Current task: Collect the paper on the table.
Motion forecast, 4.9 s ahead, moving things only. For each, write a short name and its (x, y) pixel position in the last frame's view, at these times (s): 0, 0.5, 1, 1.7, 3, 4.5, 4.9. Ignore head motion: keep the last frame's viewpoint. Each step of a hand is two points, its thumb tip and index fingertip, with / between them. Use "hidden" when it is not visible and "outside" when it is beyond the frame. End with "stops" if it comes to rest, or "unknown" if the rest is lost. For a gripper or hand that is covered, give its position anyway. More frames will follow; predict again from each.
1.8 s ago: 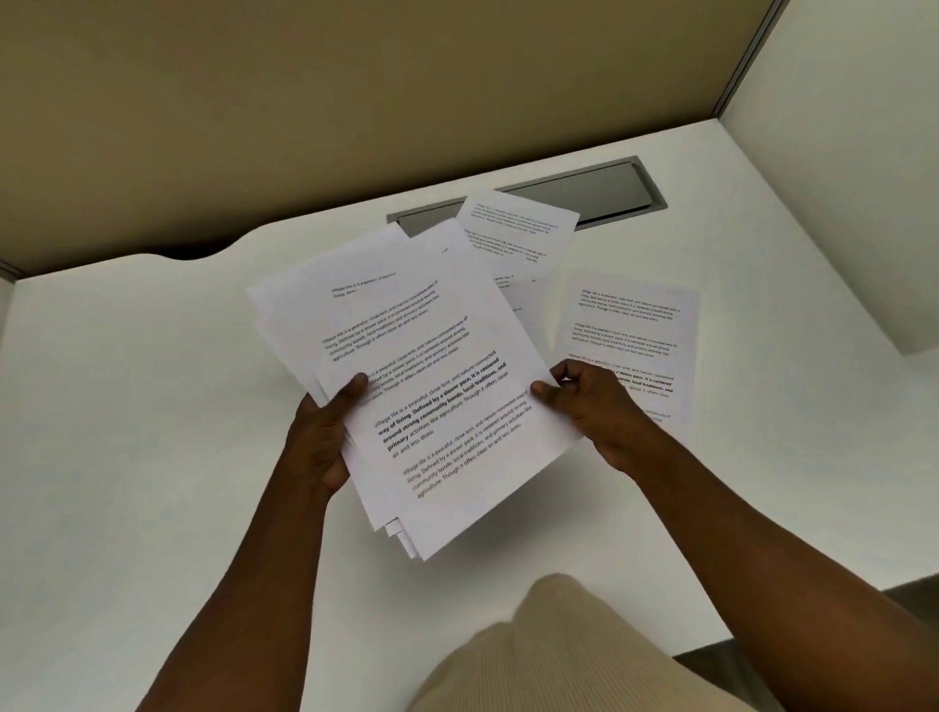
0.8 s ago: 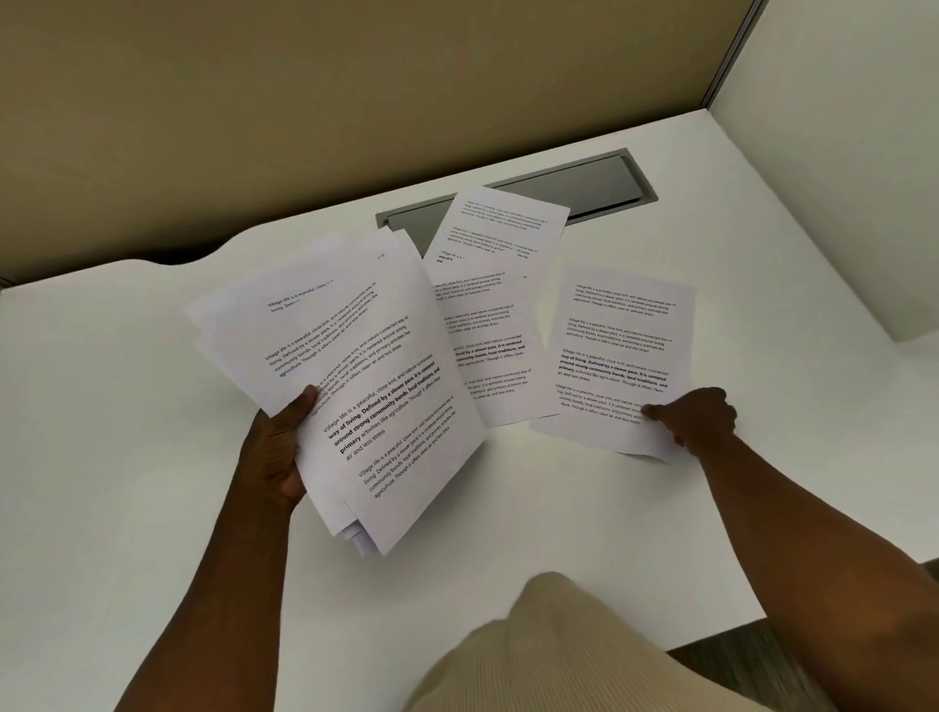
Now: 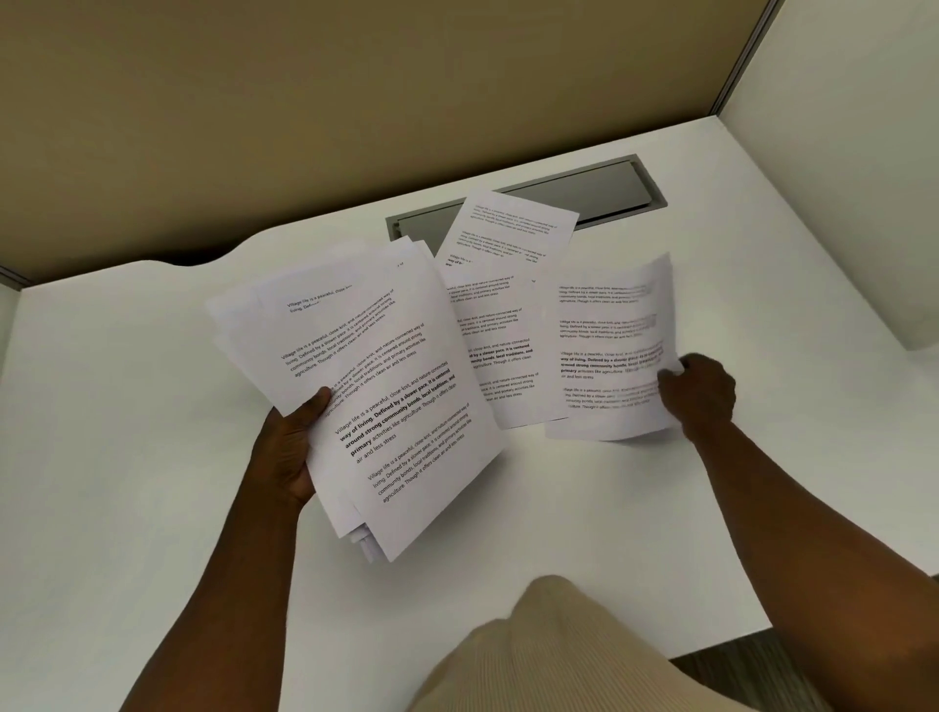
stack of printed papers: (370, 389) (388, 395) (402, 499) (407, 451) (353, 436) (368, 409) (359, 399)
printed paper sheet: (612, 352) (536, 191) (409, 362) (400, 405) (350, 405) hidden hidden
printed paper sheet: (499, 345) (499, 345) (499, 345) (499, 345) (420, 262) (355, 379) (343, 362)
left hand: (332, 396)/(329, 371) (346, 391)/(345, 368) (329, 384)/(354, 373) (346, 413)/(332, 384) (293, 435)/(285, 404) (323, 412)/(313, 387) (313, 397)/(305, 374)
right hand: (671, 377)/(676, 376) (618, 247)/(623, 243) (497, 374)/(482, 362) (470, 400)/(488, 357) (550, 292)/(555, 294) (488, 348)/(502, 362) (504, 326)/(552, 318)

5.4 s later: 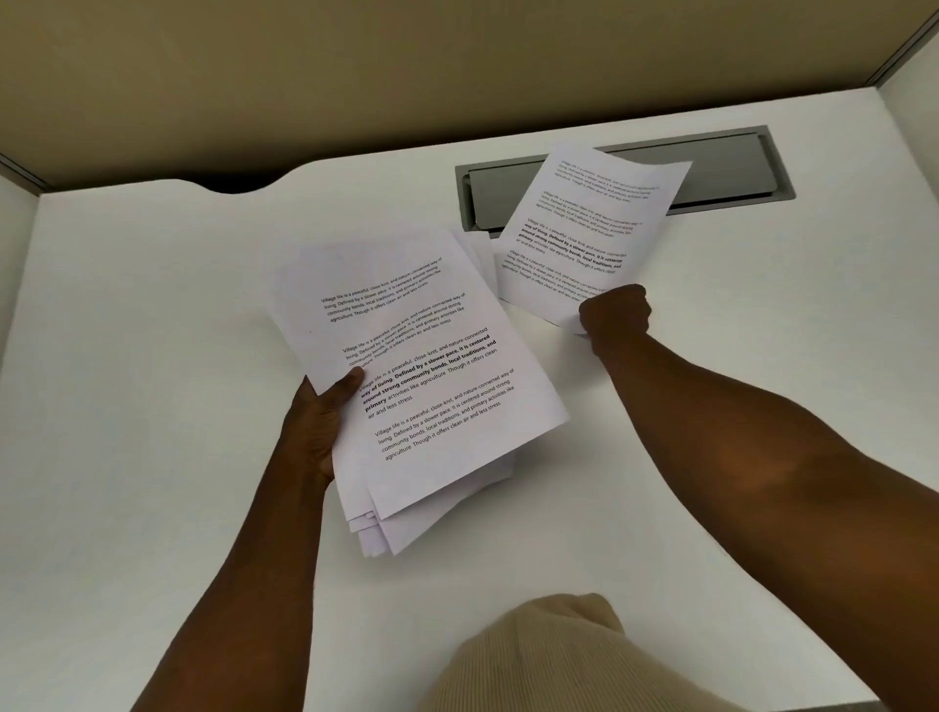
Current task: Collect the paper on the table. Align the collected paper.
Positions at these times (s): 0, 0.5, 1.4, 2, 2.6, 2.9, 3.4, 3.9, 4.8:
stack of printed papers: (411, 385) (422, 396) (440, 459) (483, 481) (485, 289) (498, 372) (506, 374) (512, 395) (523, 415)
printed paper sheet: (590, 238) (690, 203) (490, 563) (566, 675) hidden hidden hidden hidden hidden
left hand: (365, 379)/(357, 348) (372, 387)/(363, 352) (400, 440)/(410, 421) (407, 461)/(410, 439) (423, 385)/(392, 331) (407, 416)/(378, 357) (404, 406)/(385, 363) (405, 410)/(384, 365) (414, 388)/(391, 344)
right hand: (596, 309)/(623, 298) (685, 268)/(685, 257) (540, 469)/(550, 482) (568, 443)/(552, 425) (603, 346)/(623, 309) (603, 367)/(626, 322) (633, 361)/(641, 322) (648, 361)/(650, 323) (632, 335)/(647, 272)

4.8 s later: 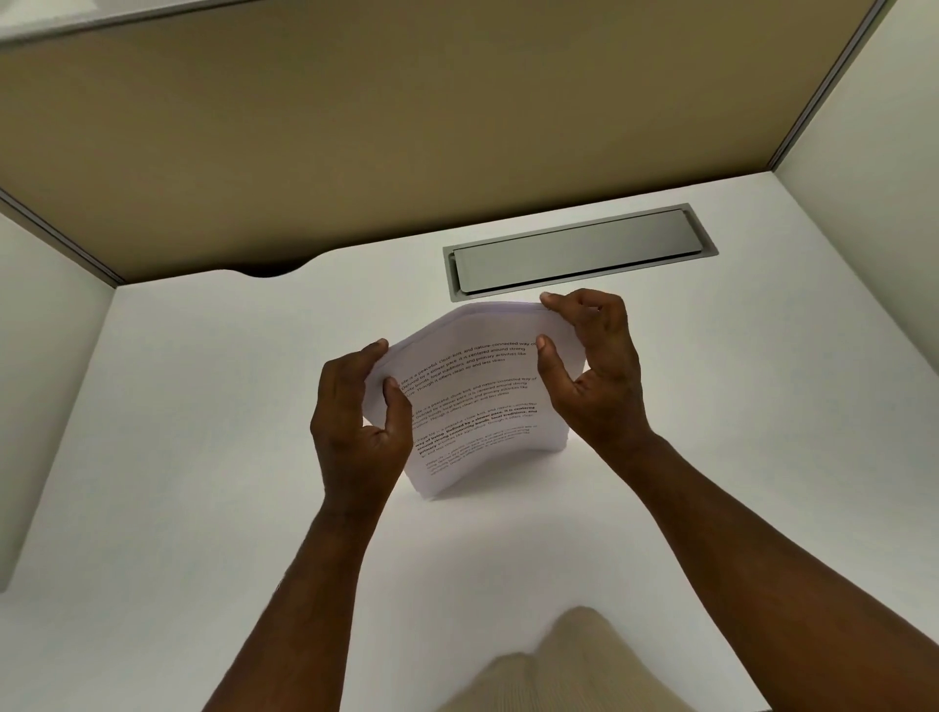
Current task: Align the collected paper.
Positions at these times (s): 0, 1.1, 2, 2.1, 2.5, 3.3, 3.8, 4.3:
stack of printed papers: (472, 393) (477, 367) (477, 373) (474, 363) (479, 360) stops
left hand: (393, 374)/(377, 343) (400, 391)/(383, 358) (426, 383)/(414, 357) (419, 376)/(408, 351) (422, 377)/(414, 348) (397, 316)/(387, 317) (413, 324)/(389, 321) (417, 372)/(411, 348)
right hand: (546, 334)/(553, 292) (570, 353)/(562, 318) (543, 358)/(537, 334) (544, 349)/(542, 323) (546, 349)/(539, 323) (559, 272)/(560, 292) (570, 276)/(559, 298) (546, 346)/(539, 321)

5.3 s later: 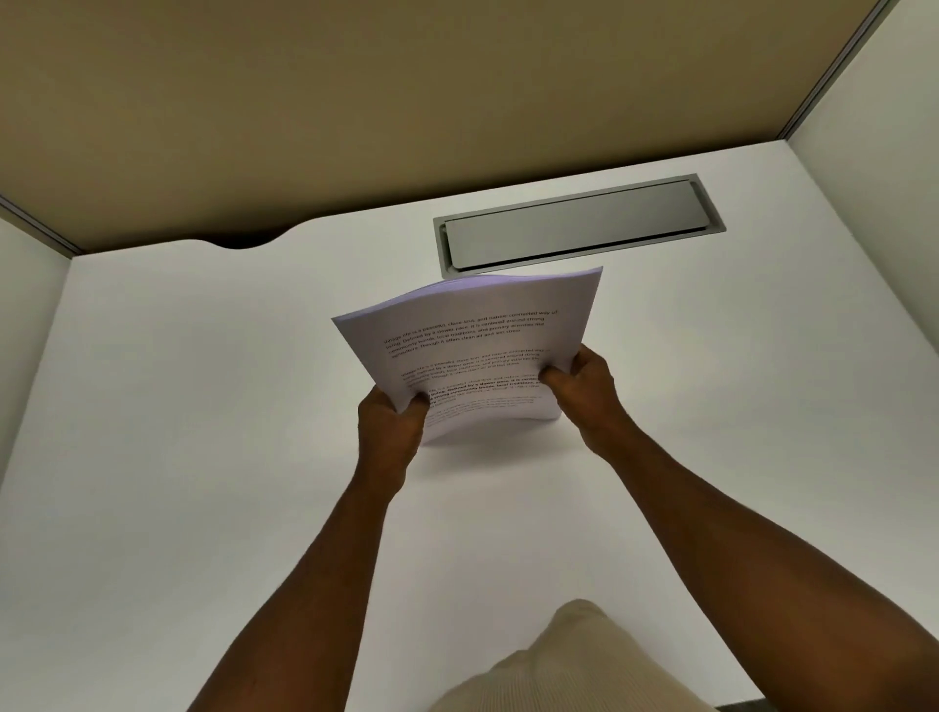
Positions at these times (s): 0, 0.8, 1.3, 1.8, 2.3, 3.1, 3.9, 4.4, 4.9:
stack of printed papers: (474, 355) (478, 359) (497, 338) (483, 360) (481, 346) (473, 355) stops
left hand: (426, 395)/(419, 372) (412, 366)/(420, 347) (365, 381)/(356, 347) (385, 374)/(379, 351) (380, 372)/(375, 350) (350, 336)/(366, 354) (376, 367)/(371, 343) (386, 379)/(376, 356) (390, 384)/(378, 360)
right hand: (542, 372)/(534, 344) (550, 299)/(544, 278) (610, 301)/(597, 273) (583, 361)/(579, 324) (580, 343)/(578, 316) (594, 300)/(576, 322) (559, 336)/(563, 316) (559, 348)/(565, 321) (556, 347)/(563, 320)

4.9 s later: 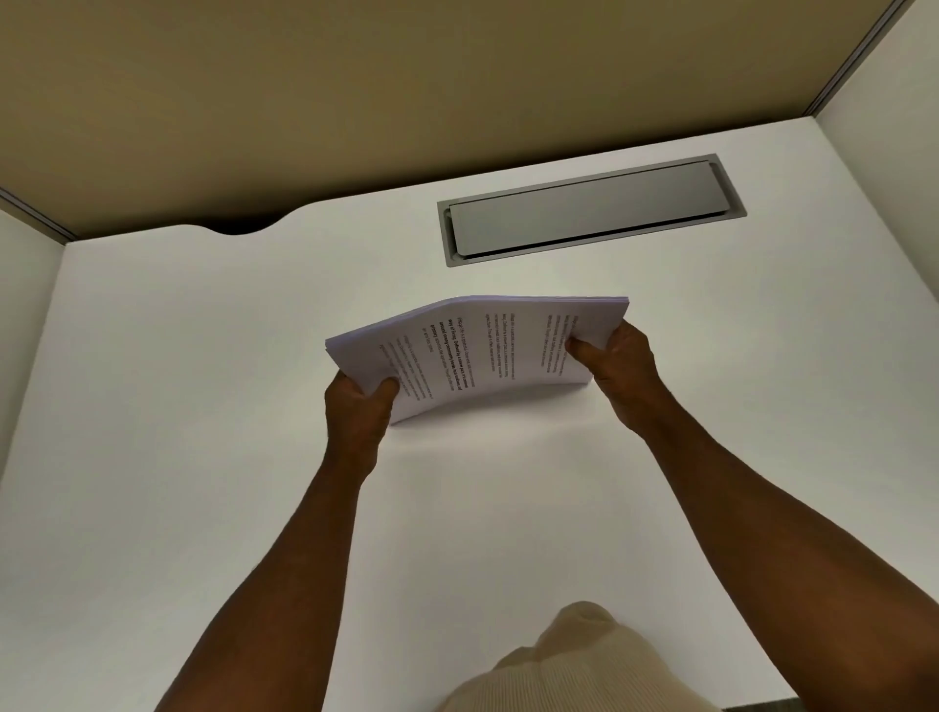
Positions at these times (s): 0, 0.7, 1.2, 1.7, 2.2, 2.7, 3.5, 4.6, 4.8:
stack of printed papers: (481, 349) (477, 346) (472, 304) (465, 294) (474, 310) (472, 317) (484, 328) (496, 316) (504, 326)
left hand: (392, 379)/(379, 353) (401, 350)/(397, 334) (392, 294)/(350, 217) (396, 331)/(386, 290) (404, 332)/(404, 305) (409, 356)/(407, 328) (431, 366)/(424, 346) (355, 340)/(273, 308) (365, 354)/(361, 318)
right hand: (566, 341)/(574, 313) (537, 318)/(595, 230) (512, 274)/(514, 260) (542, 281)/(539, 258) (538, 306)/(549, 280) (541, 329)/(540, 296) (537, 348)/(545, 315) (601, 263)/(588, 241) (608, 271)/(609, 247)

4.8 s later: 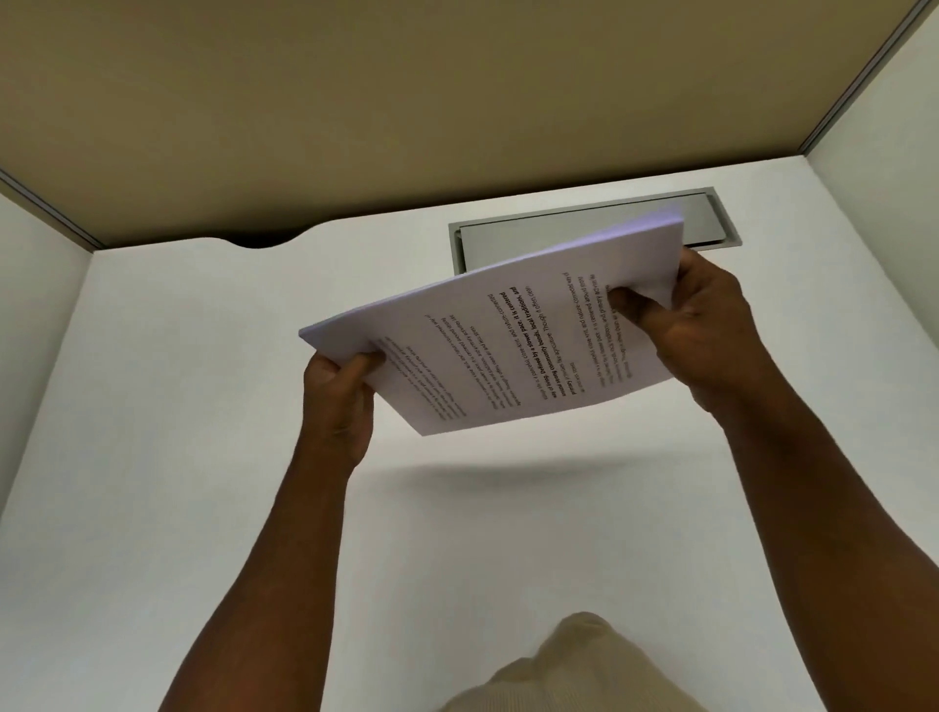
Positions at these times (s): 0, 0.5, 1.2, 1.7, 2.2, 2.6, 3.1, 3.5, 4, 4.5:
stack of printed papers: (514, 335) (489, 345) (490, 368) (481, 385) (477, 424) (482, 394) (430, 418) (306, 407) (188, 376) (176, 339)
left hand: (382, 359)/(379, 325) (389, 361)/(382, 342) (406, 399)/(396, 378) (383, 364)/(390, 340) (405, 350)/(407, 336) (393, 395)/(390, 379) (356, 460)/(358, 424) (232, 452)/(240, 418) (122, 415)/(136, 389) (122, 363)/(119, 353)
right hand: (611, 287)/(612, 264) (576, 337)/(587, 317) (579, 371)/(579, 344) (598, 318)/(619, 291) (526, 378)/(518, 371) (542, 367)/(537, 353) (491, 398)/(489, 391) (378, 403)/(370, 386) (251, 377)/(252, 369) (227, 342)/(228, 339)

